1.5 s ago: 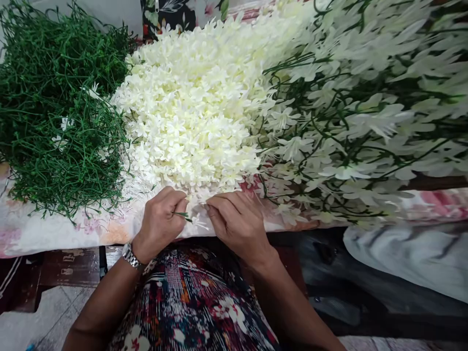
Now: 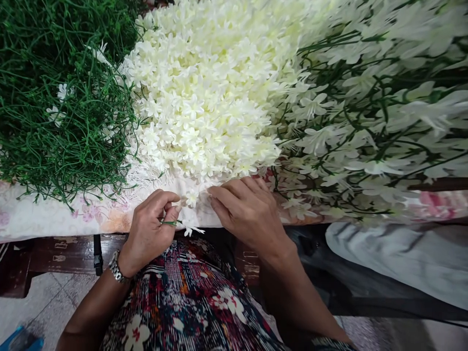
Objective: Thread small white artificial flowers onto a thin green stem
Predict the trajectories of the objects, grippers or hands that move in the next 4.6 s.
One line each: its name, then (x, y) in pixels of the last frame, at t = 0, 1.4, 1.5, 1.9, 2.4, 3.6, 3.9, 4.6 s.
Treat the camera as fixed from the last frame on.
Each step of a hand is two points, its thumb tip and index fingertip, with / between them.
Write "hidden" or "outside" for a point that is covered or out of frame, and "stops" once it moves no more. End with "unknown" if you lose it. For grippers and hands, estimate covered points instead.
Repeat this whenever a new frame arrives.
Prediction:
thin green stem: (173, 224) (177, 243) (179, 244) (180, 238) (186, 236) (188, 229) (192, 227) (195, 225)
small white artificial flower: hidden (192, 219) (193, 221) (204, 223) (191, 241) (195, 236) (203, 231) (209, 228)
left hand: (176, 208)/(181, 204) (185, 224)/(189, 222) (185, 224)/(191, 222) (180, 223)/(189, 215) (177, 240)/(196, 220) (182, 234)/(197, 217) (189, 229)/(196, 225) (189, 229)/(201, 223)
right hand: (217, 197)/(215, 197) (198, 225)/(193, 222) (199, 224)/(195, 224) (207, 224)/(206, 223) (198, 242)/(190, 243) (203, 237)/(192, 237) (209, 233)/(203, 231) (215, 233)/(210, 230)

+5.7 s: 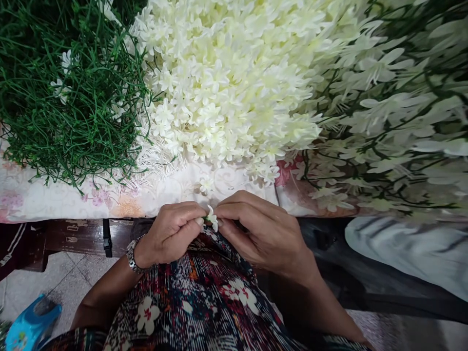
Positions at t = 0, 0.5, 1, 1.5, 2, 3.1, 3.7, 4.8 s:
thin green stem: (205, 220) (206, 219) (203, 217) (205, 216) (204, 216) (200, 211) (200, 212) (196, 213)
small white artificial flower: (212, 218) (212, 218) (209, 214) (213, 216) (211, 218) (205, 210) (205, 209) (201, 212)
left hand: (203, 219)/(201, 235) (206, 218)/(197, 235) (205, 215)/(196, 232) (208, 220)/(209, 228) (204, 219)/(208, 224) (197, 210)/(197, 225) (197, 210)/(200, 220) (193, 215)/(199, 217)
right hand: (222, 221)/(213, 220) (221, 220)/(215, 219) (217, 219)/(210, 218) (222, 219)/(215, 218) (220, 220)/(214, 219) (214, 211)/(206, 213) (213, 211)/(204, 210) (209, 215)/(205, 218)

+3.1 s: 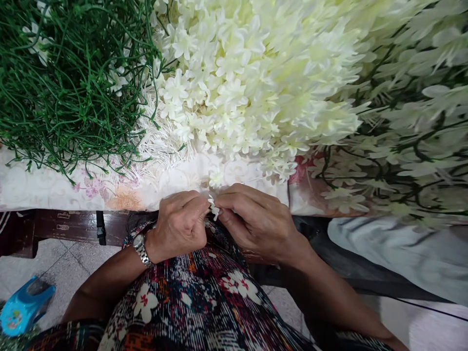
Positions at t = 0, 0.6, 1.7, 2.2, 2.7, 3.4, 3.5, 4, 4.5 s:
left hand: (204, 207)/(203, 222) (205, 207)/(206, 218) (201, 213)/(208, 215) (199, 207)/(203, 210) (199, 205)/(204, 209) (200, 203)/(204, 208) (199, 203)/(204, 208) (198, 203)/(206, 207) (203, 211)/(205, 218)
right hand: (225, 209)/(216, 211) (223, 208)/(214, 207) (221, 214)/(216, 217) (214, 205)/(212, 207) (214, 205)/(211, 208) (215, 204)/(210, 205) (215, 204)/(210, 205) (214, 204)/(209, 205) (234, 218)/(230, 208)

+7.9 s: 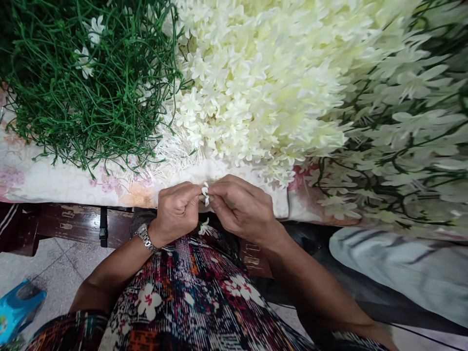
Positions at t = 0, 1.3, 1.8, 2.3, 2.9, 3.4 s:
thin green stem: (202, 200) (376, 180) hidden hidden hidden hidden
small white artificial flower: (205, 194) outside hidden hidden hidden hidden
small white artificial flower: (220, 178) (220, 178) (220, 178) (220, 178) (221, 184) (212, 203)
left hand: (198, 195)/(207, 201) (191, 198)/(196, 168) (184, 192)/(188, 178) (180, 189)/(189, 180) (196, 197)/(206, 185) (207, 203)/(210, 206)

